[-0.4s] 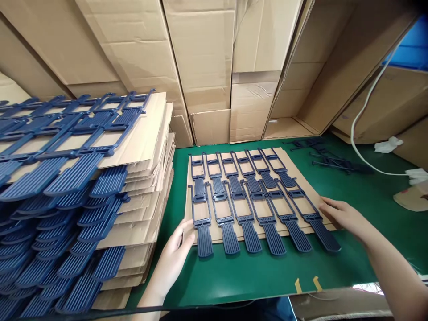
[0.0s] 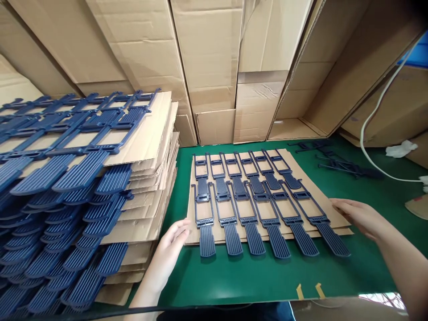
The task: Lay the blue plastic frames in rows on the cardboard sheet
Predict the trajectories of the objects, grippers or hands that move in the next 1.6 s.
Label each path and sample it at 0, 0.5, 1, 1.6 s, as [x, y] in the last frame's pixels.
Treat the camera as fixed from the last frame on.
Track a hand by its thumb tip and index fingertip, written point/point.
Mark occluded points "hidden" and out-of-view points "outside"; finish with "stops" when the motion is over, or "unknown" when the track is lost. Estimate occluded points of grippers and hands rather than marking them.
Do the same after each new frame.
cardboard sheet loaded with blue plastic frames: [255, 193] [261, 194] [265, 193] [273, 197]
left hand: [188, 227]/[190, 221] [187, 230]/[191, 224] [180, 244]/[187, 234] [208, 218]/[208, 220]
right hand: [331, 203]/[327, 202] [324, 202]/[324, 201] [332, 205]/[330, 202] [341, 210]/[339, 205]

